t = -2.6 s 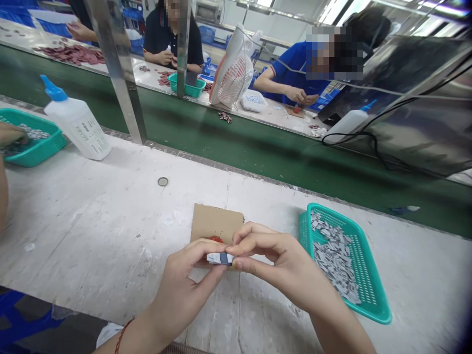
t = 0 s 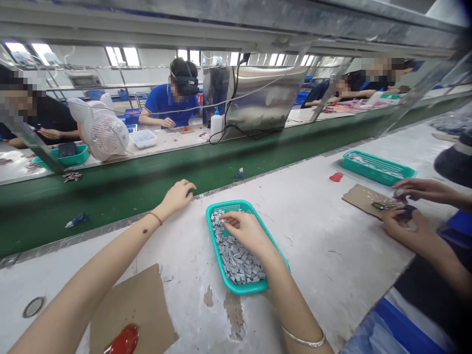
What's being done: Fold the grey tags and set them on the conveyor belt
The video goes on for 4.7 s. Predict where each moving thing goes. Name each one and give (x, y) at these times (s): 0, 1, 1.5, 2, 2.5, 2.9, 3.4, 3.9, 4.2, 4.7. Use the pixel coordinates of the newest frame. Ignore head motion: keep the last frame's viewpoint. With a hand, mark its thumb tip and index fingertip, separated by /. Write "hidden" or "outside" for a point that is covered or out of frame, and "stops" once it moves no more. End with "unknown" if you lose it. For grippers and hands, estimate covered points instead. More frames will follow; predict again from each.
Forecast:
blue plastic part with grey tip: (191, 193) (203, 164) outside outside outside outside outside outside outside outside
small grey tag: (222, 218) (229, 211) (166, 249) outside outside (76, 343) outside outside outside outside
left hand: (191, 193)/(195, 190) (204, 185)/(195, 177) (71, 319)/(70, 312) outside outside outside outside outside outside outside
right hand: (226, 221)/(218, 220) (232, 212)/(226, 207) (166, 253)/(166, 246) (95, 348)/outside (86, 350)/outside (71, 347)/(77, 339) outside outside outside outside

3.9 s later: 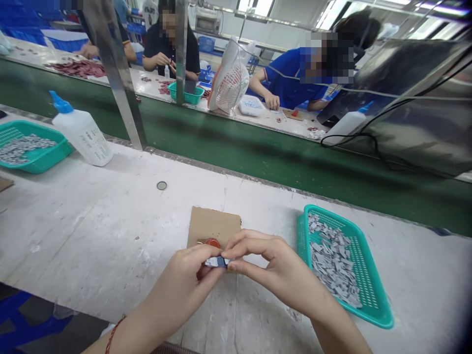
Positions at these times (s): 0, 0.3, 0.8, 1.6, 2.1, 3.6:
blue plastic part with grey tip: (218, 262) (222, 268) (225, 270) (226, 268) (228, 278) (204, 149)
small grey tag: (227, 262) (231, 267) (232, 271) (239, 278) (244, 283) hidden
left hand: (224, 264)/(229, 272) (223, 273)/(233, 272) (220, 274)/(236, 263) (239, 274)/(246, 281) (231, 279)/(245, 264) (208, 151)/(204, 149)
right hand: (228, 261)/(222, 262) (231, 275)/(229, 263) (231, 274)/(229, 253) (230, 253)/(223, 252) (251, 289)/(224, 274) (330, 252)/(319, 245)

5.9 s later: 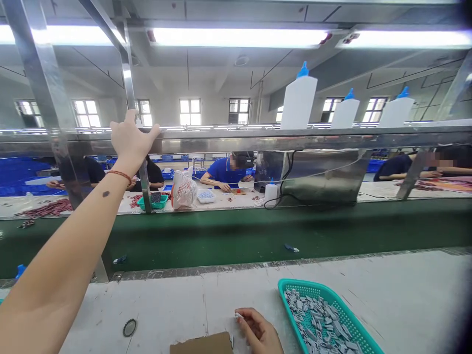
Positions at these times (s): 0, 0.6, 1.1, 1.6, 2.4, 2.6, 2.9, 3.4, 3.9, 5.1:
blue plastic part with grey tip: (292, 249) (292, 249) (292, 249) (292, 249) (252, 248) (232, 260) (194, 315) (187, 328) (188, 331) (188, 333)
small grey tag: (237, 315) (240, 312) (241, 310) (260, 303) (257, 310) (255, 306) (243, 309) outside outside outside
left hand: (159, 126)/(139, 117) (155, 137)/(142, 122) (157, 131)/(136, 122) (198, 177)/(190, 162) (251, 252)/(252, 249) (227, 260)/(230, 256) (197, 311)/(197, 304) (188, 332)/(186, 331) (188, 336)/(187, 332) (186, 339)/(185, 335)

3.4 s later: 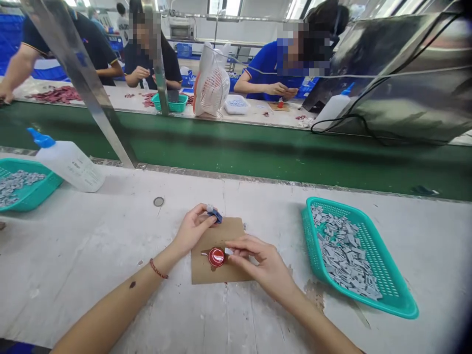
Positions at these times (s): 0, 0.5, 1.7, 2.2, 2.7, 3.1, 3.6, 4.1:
blue plastic part with grey tip: (215, 213) (213, 215) (210, 217) (212, 220) (220, 232) stops
small grey tag: (229, 251) (218, 255) (216, 255) (223, 247) (229, 231) (227, 233) stops
left hand: (217, 216)/(214, 215) (217, 218)/(215, 216) (216, 220)/(214, 218) (218, 224)/(219, 219) (227, 236)/(225, 235) (226, 237)/(224, 235) (225, 235)/(223, 233) (225, 232)/(220, 230)
right hand: (230, 253)/(223, 246) (225, 257)/(219, 258) (226, 258)/(215, 258) (230, 249)/(225, 250) (234, 235)/(231, 234) (233, 236)/(228, 235) (235, 239)/(225, 233) (224, 241)/(217, 223)

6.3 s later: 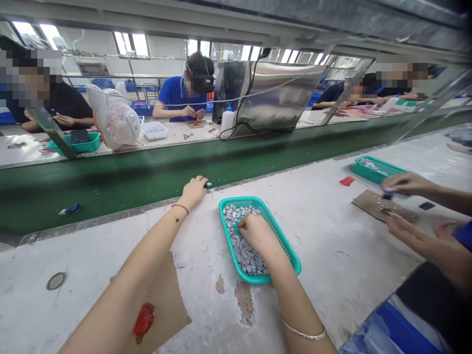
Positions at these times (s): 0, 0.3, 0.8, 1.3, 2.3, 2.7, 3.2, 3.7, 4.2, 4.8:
blue plastic part with grey tip: (207, 185) (192, 180) (95, 255) (41, 316) (63, 314) (57, 318) (52, 322) (53, 325) (52, 326) (49, 326)
small grey tag: hidden hidden (231, 221) (161, 280) (137, 303) (117, 323) (116, 324) (114, 324) (110, 291) (104, 298)
left hand: (204, 188)/(209, 183) (195, 183)/(197, 180) (132, 236)/(135, 232) (96, 291)/(102, 283) (111, 296)/(118, 284) (110, 297)/(119, 285) (109, 298)/(118, 285) (110, 300)/(116, 292) (110, 302)/(114, 294) (108, 303)/(111, 297)
right hand: (243, 230)/(237, 231) (247, 230)/(238, 227) (233, 223)/(228, 220) (165, 278)/(162, 275) (142, 304)/(135, 304) (127, 322)/(111, 331) (128, 324)/(113, 336) (124, 325)/(111, 337) (114, 291)/(114, 292) (109, 296)/(104, 302)

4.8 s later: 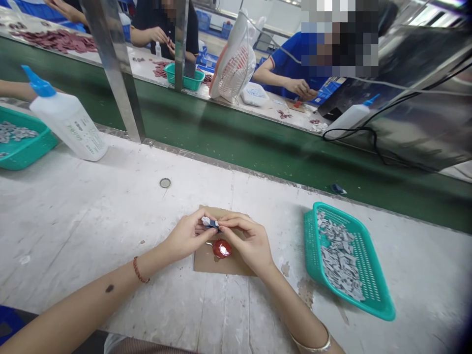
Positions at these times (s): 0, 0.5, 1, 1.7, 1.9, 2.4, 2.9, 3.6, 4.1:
blue plastic part with grey tip: (211, 223) (211, 225) (221, 224) (269, 266) (274, 268) (277, 245) (220, 155) (212, 144) (203, 140)
blue plastic part with grey tip: (339, 190) (339, 190) (339, 190) (339, 190) (339, 190) (339, 190) (339, 190) (339, 190) (389, 181)
small grey tag: (218, 224) (217, 225) (225, 222) (262, 258) (267, 264) hidden hidden hidden hidden
left hand: (217, 229)/(216, 226) (218, 230)/(216, 226) (227, 226)/(222, 223) (260, 253)/(267, 251) (261, 255)/(268, 257) (260, 233)/(275, 235) (225, 163)/(221, 162) (235, 150)/(230, 142) (273, 169)/(274, 171)
right hand: (222, 226)/(218, 227) (223, 227)/(219, 229) (231, 237)/(222, 217) (249, 271)/(254, 247) (255, 273)/(261, 254) (271, 260)/(265, 230) (339, 231)/(326, 223) (333, 236)/(327, 229) (339, 241)/(327, 230)

